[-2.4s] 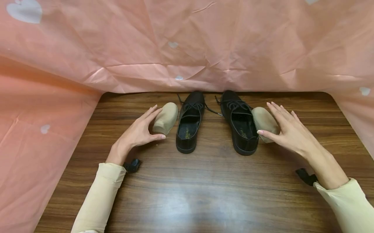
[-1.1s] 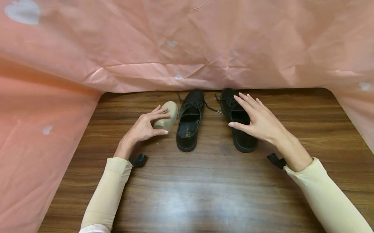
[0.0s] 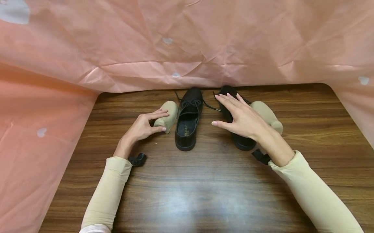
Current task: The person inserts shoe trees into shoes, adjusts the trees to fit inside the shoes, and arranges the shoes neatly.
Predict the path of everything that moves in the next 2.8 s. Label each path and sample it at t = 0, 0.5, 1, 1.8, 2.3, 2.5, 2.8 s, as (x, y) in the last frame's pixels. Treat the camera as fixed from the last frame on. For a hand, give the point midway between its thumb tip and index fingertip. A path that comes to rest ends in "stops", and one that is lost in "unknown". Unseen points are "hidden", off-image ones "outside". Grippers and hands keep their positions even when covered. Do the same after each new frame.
right hand: (218, 110) (211, 110) (205, 113) (200, 116) stops

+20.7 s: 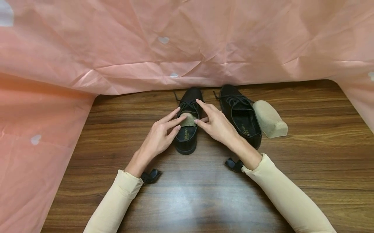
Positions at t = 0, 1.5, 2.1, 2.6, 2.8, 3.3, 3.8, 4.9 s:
beige shoe tree: (187, 120) (187, 120) (186, 121) (181, 121) (179, 121) (172, 121) (164, 120) (149, 118)
black lace-up shoe: (188, 120) (189, 120) (187, 121) (182, 121) (180, 121) (173, 121) (166, 121) (151, 118)
left hand: (186, 121) (183, 122) (181, 123) (176, 124) (173, 123) (165, 123) (158, 122) (142, 119)
right hand: (199, 111) (199, 117) (198, 118) (193, 118) (190, 118) (182, 118) (174, 117) (159, 115)

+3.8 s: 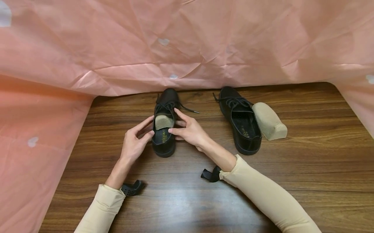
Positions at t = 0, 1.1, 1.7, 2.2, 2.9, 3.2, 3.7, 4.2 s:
beige shoe tree: (164, 122) (148, 119) (142, 119) (139, 119) (133, 118) (130, 117) (125, 118) (124, 117)
black lace-up shoe: (165, 122) (150, 119) (144, 119) (142, 118) (136, 118) (134, 117) (129, 118) (128, 117)
left hand: (157, 124) (141, 121) (133, 120) (131, 120) (125, 119) (122, 118) (117, 118) (115, 117)
right hand: (174, 119) (158, 116) (151, 116) (148, 115) (142, 114) (140, 113) (135, 113) (134, 113)

